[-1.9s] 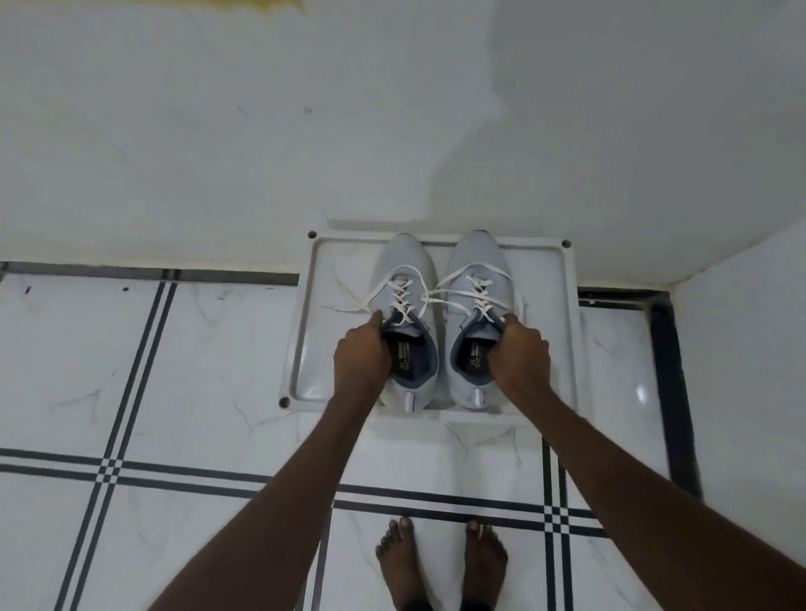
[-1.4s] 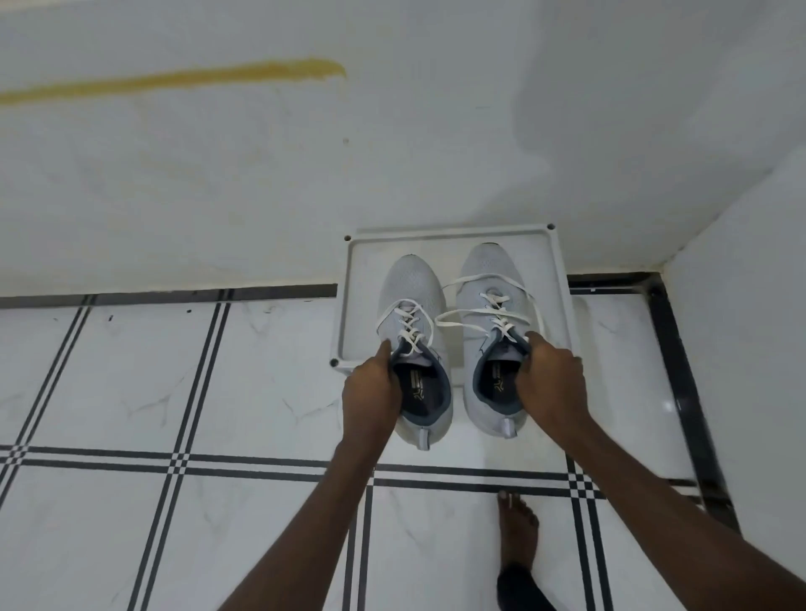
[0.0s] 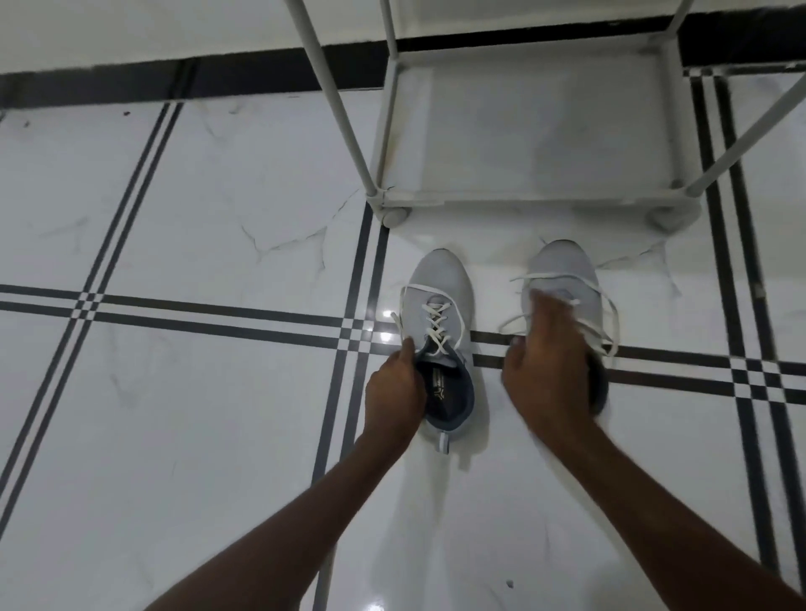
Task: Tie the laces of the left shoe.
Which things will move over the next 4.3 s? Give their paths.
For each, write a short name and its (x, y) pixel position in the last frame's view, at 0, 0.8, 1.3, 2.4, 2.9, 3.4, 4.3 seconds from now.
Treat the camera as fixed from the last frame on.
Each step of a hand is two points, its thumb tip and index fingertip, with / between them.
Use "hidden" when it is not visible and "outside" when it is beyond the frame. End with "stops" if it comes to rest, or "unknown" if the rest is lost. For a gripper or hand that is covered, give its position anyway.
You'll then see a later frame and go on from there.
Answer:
grey sneaker with white laces: (438, 343) (427, 349) (425, 349) (417, 361) (419, 359) (420, 361) (418, 352)
grey sneaker with white laces: (565, 321) (542, 364) stops
left hand: (410, 367)/(411, 337) (426, 352)/(415, 331) (401, 344)/(395, 348) (409, 279)/(419, 281) (409, 290)/(411, 290) (402, 304)/(422, 280) (342, 341)/(337, 344)
right hand: (522, 345)/(536, 297) (484, 354)/(498, 360) (438, 340)/(466, 358) (441, 271)/(440, 279) (431, 302)/(428, 320) (417, 321)/(406, 328) (473, 307)/(487, 315)

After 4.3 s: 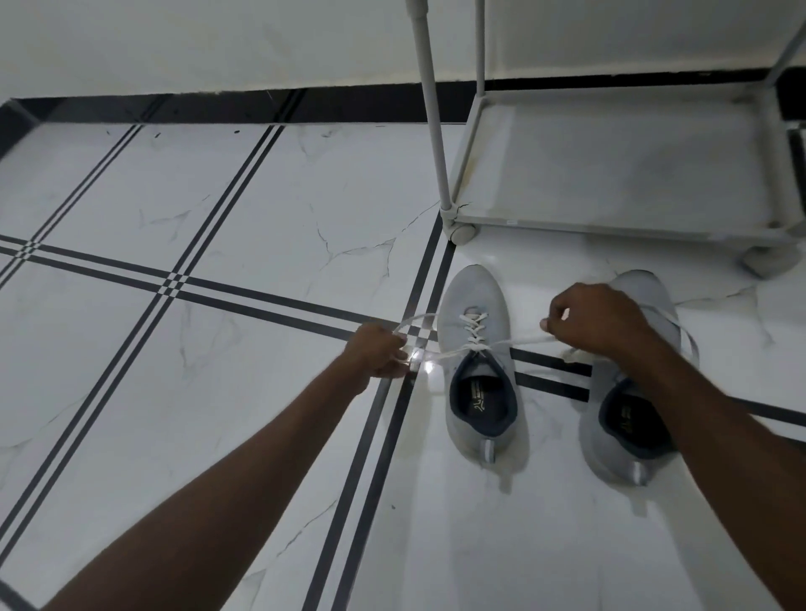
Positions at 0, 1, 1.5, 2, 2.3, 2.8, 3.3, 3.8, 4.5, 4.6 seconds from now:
left hand: (403, 339)/(395, 344) (437, 371)/(429, 390) (456, 316)/(467, 325) (472, 334)/(482, 327) (470, 337)/(482, 338) (464, 323)/(469, 321) (494, 331)/(498, 325) (480, 329)/(488, 331) (477, 350)/(482, 343) (461, 348)/(463, 342)
right hand: (541, 322)/(555, 332) (521, 364)/(541, 385) (505, 312)/(500, 326) (498, 325)/(472, 320) (483, 332)/(472, 321) (490, 328)/(490, 330) (480, 327)/(491, 330) (493, 334)/(489, 334) (495, 349)/(493, 346) (514, 352)/(512, 350)

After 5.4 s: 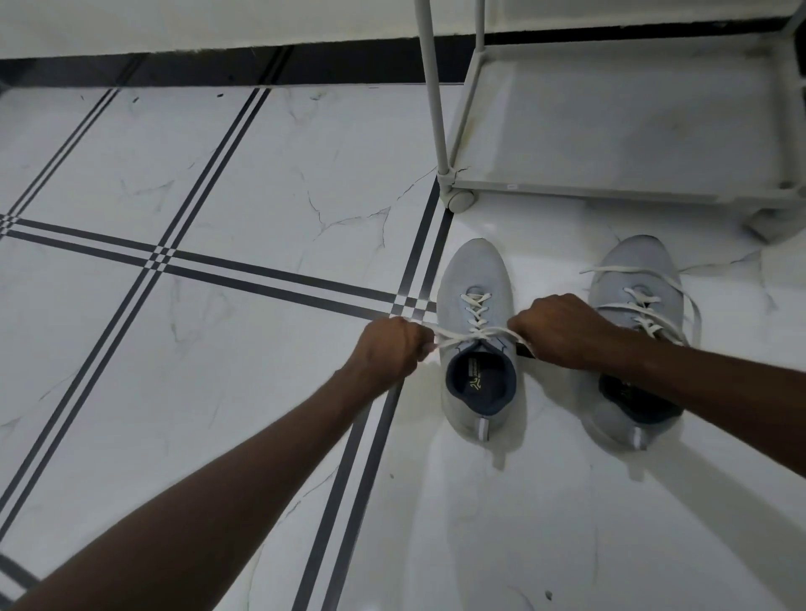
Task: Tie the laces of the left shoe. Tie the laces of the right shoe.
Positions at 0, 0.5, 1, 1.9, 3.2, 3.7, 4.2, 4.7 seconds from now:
grey sneaker with white laces: (479, 340) (481, 342) (479, 348) (553, 321) stops
grey sneaker with white laces: (640, 333) (640, 333) (640, 333) (644, 343) (657, 353) stops
left hand: (414, 336)/(414, 352) (449, 322)/(435, 301) (465, 342)/(443, 351) (629, 338)/(624, 306) (623, 279)/(643, 278) (680, 278)/(690, 271) (647, 280)/(680, 279) (655, 288)/(688, 270)
right hand: (522, 335)/(526, 336) (519, 324)/(521, 318) (505, 339)/(503, 338) (670, 354)/(681, 345) (734, 298)/(752, 312) (702, 271)/(687, 284) (710, 328)/(692, 350) (681, 295)/(660, 300)

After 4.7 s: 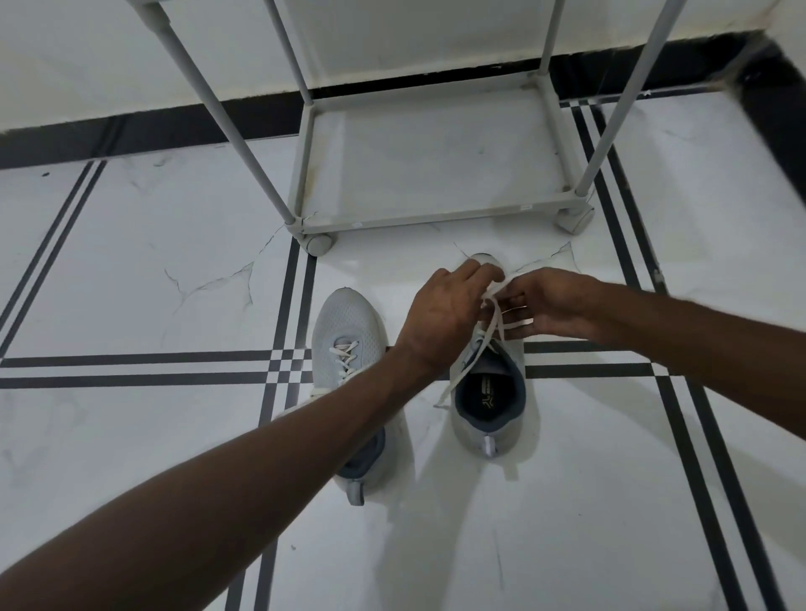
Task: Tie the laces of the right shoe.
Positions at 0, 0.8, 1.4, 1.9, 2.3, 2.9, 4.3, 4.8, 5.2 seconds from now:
grey sneaker with white laces: (489, 355) (486, 353) (490, 354) (488, 351) (489, 350) (488, 353) (496, 346) (512, 336) (509, 334)
left hand: (473, 299)/(493, 278) (438, 335)/(435, 305) (456, 342)/(448, 361) (428, 346)/(431, 366) (467, 301)/(478, 310) (478, 328)/(486, 322) (496, 322)/(489, 319) (454, 328)/(450, 332) (456, 336)/(460, 334)
right hand: (495, 299)/(482, 307) (523, 326)/(525, 330) (515, 337)/(540, 353) (521, 333)/(547, 348) (508, 313)/(505, 330) (495, 319)/(482, 310) (508, 327)/(491, 332) (515, 314)/(528, 313) (534, 319)/(526, 314)

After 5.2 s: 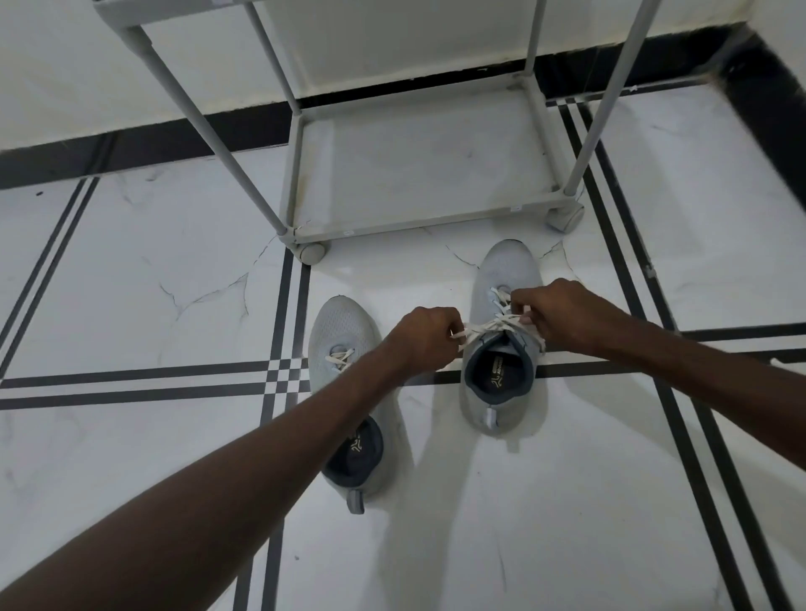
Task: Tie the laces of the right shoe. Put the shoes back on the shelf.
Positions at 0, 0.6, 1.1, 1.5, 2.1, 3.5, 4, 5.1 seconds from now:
grey sneaker with white laces: (345, 380) (345, 380) (345, 380) (345, 380) (345, 380) (359, 396) (306, 344) hidden
grey sneaker with white laces: (504, 336) (507, 340) (502, 346) (491, 351) (490, 367) (441, 381) (442, 340) outside
left hand: (451, 341)/(455, 338) (471, 334)/(453, 343) (453, 365)/(443, 376) (467, 338)/(440, 311) (455, 371)/(456, 370) (361, 446)/(351, 406) (324, 421)/(320, 369) unknown
right hand: (528, 320)/(520, 316) (532, 325)/(546, 334) (520, 327)/(528, 329) (510, 345)/(500, 314) (504, 358)/(507, 365) (459, 423)/(473, 380) (470, 382)/(484, 331) unknown

